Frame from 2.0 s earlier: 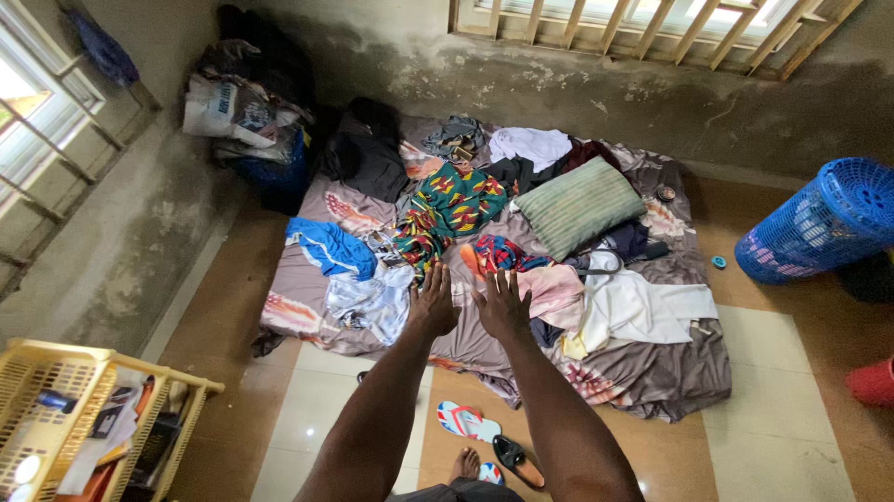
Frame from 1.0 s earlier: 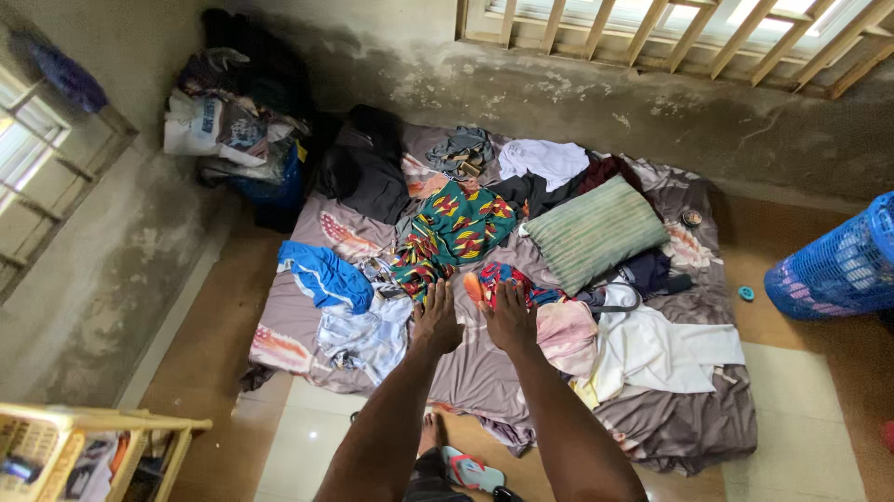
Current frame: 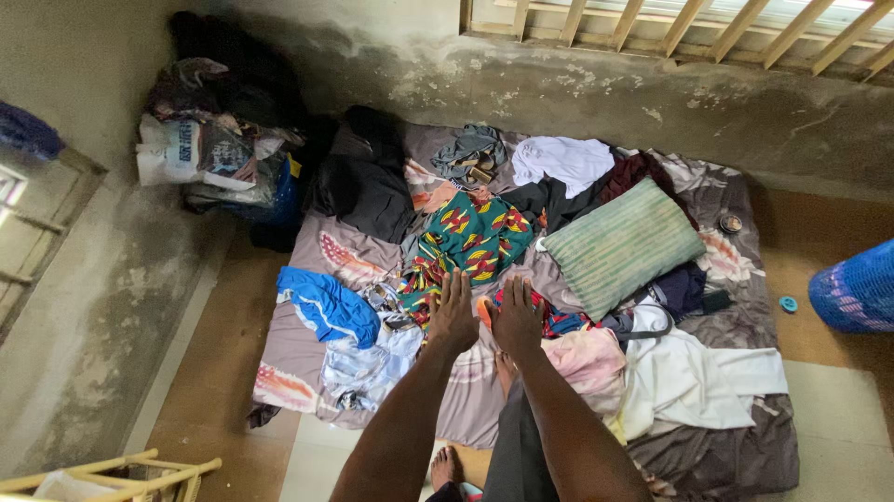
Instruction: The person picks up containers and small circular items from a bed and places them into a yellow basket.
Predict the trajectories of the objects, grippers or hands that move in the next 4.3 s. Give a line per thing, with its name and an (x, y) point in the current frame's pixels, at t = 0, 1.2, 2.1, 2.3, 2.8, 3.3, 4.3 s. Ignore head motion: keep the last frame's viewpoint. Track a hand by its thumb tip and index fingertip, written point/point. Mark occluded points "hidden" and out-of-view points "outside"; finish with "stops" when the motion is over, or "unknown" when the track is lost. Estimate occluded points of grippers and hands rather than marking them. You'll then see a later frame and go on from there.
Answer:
round white-lidded jar: (542, 244) (542, 244) (522, 245) (517, 245) (498, 283) (470, 308) (388, 458)
left hand: (479, 318)/(462, 273) (497, 239)/(496, 215) (499, 245)/(496, 222) (499, 253)/(490, 232) (494, 267)/(490, 272) (463, 293)/(469, 297) (383, 486)/(383, 478)
right hand: (486, 302)/(511, 279) (508, 238)/(523, 218) (527, 220)/(526, 216) (515, 233)/(517, 218) (496, 254)/(503, 240) (479, 287)/(474, 280) (406, 463)/(390, 454)

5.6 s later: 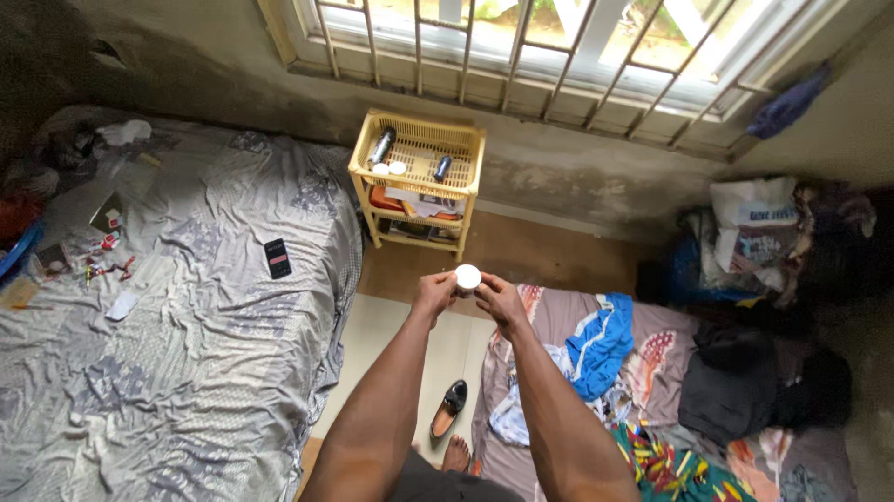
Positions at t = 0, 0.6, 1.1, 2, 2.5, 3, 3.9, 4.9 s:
round white-lidded jar: (467, 278) (415, 225) (396, 195) (412, 164) (421, 163) (426, 183) hidden hidden
left hand: (454, 279)/(460, 277) (405, 225)/(410, 221) (389, 197)/(393, 194) (405, 168)/(405, 168) (410, 158)/(412, 154) (400, 166)/(401, 149) (412, 157)/(407, 134) (419, 122)/(424, 92)
right hand: (479, 285)/(475, 277) (426, 231)/(422, 227) (403, 196)/(403, 195) (414, 163)/(418, 162) (425, 164)/(427, 165) (430, 179)/(432, 178) (424, 150)/(436, 142) (434, 116)/(461, 109)

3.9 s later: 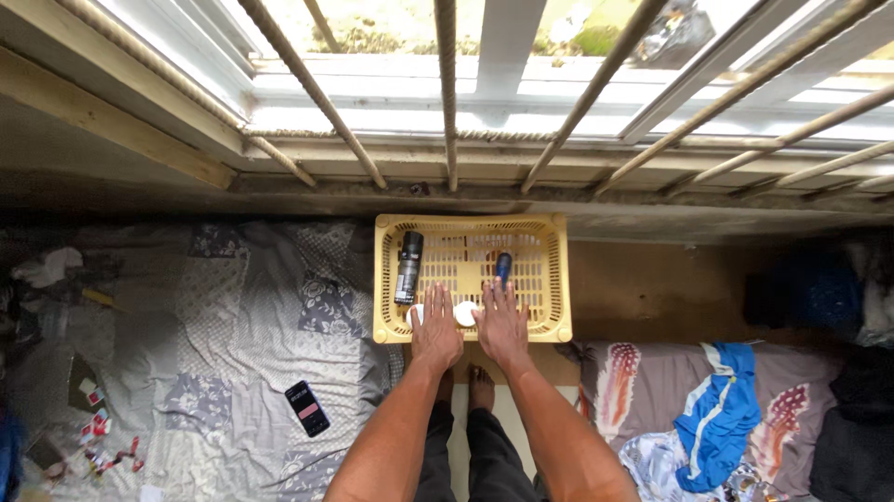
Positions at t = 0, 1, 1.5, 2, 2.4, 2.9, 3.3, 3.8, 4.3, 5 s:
left hand: (460, 332)/(442, 287) (482, 346)/(482, 290) (531, 414)/(554, 358) outside/(638, 495) outside outside outside outside outside outside
right hand: (474, 309)/(488, 281) (508, 331)/(552, 304) (552, 405)/(607, 397) outside outside outside outside outside outside outside

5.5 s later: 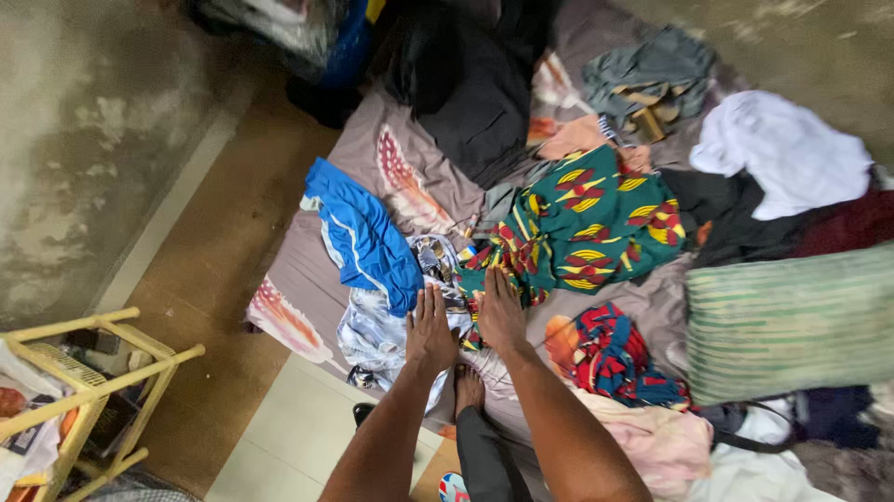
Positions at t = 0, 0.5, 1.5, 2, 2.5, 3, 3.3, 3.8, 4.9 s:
small blue-lidded jar: hidden (463, 251) (457, 281) (436, 343) (381, 462) outside outside outside outside
left hand: (458, 332)/(434, 288) (460, 288)/(451, 266) (448, 298)/(451, 288) (434, 348)/(433, 340) (382, 469)/(379, 446) outside outside outside outside
right hand: (477, 295)/(491, 269) (473, 267)/(472, 247) (474, 283)/(463, 269) (444, 340)/(439, 327) (389, 461)/(384, 420) outside outside outside outside

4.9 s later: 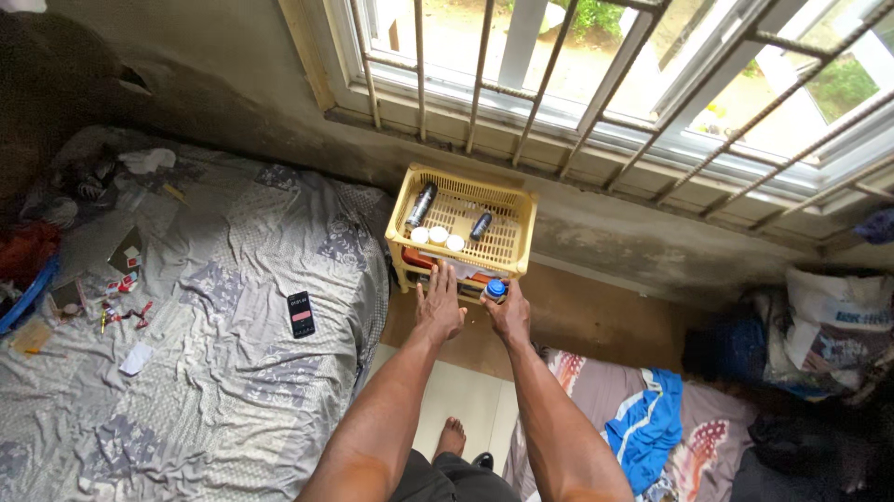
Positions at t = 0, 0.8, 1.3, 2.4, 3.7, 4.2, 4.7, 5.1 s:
small blue-lidded jar: (496, 290) (459, 210) (454, 189) (446, 173) (437, 171) stops
left hand: (464, 310)/(448, 265) (429, 233)/(420, 193) (422, 211)/(414, 178) (428, 191)/(420, 165) (431, 179)/(421, 150) (437, 180)/(432, 145) (447, 192)/(453, 151) (471, 225)/(489, 189)
right hand: (481, 296)/(500, 283) (447, 216)/(467, 208) (443, 193)/(458, 189) (443, 177)/(451, 172) (446, 175)/(462, 160) (462, 175)/(482, 159) (477, 190)/(508, 181) (501, 234)/(537, 234)

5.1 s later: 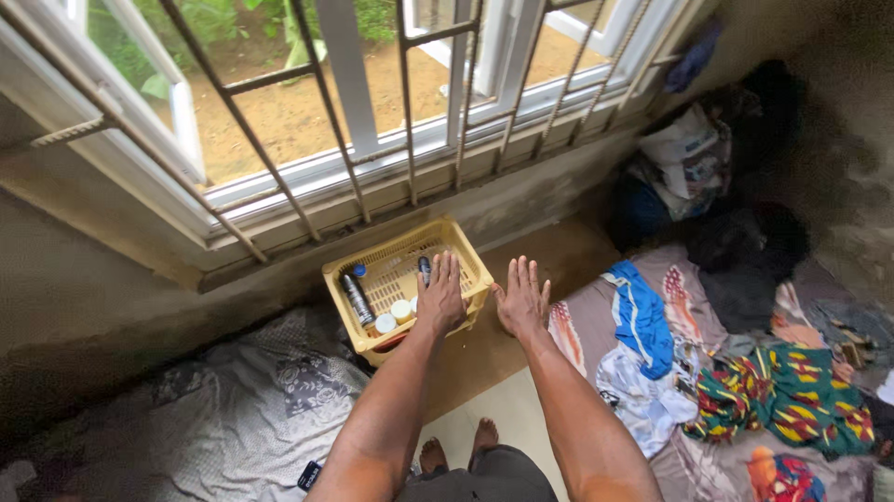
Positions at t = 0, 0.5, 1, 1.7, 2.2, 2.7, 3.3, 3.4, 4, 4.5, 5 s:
left hand: (464, 298)/(452, 256) (549, 339)/(547, 290) (637, 387)/(650, 338) (680, 418)/(708, 375) (727, 448)/(756, 404) (759, 477)/(786, 433) (815, 488)/(845, 444) (817, 478)/(847, 434) (801, 393)/(811, 351) (796, 363)/(803, 324) (798, 348)/(788, 312)
right hand: (493, 283)/(516, 259) (585, 328)/(614, 311) (680, 393)/(716, 389) (720, 438)/(762, 446) (771, 469)/(816, 477) outside outside (867, 498)/outside (849, 405)/(888, 407) (827, 362)/(857, 358) (814, 343)/(829, 333)

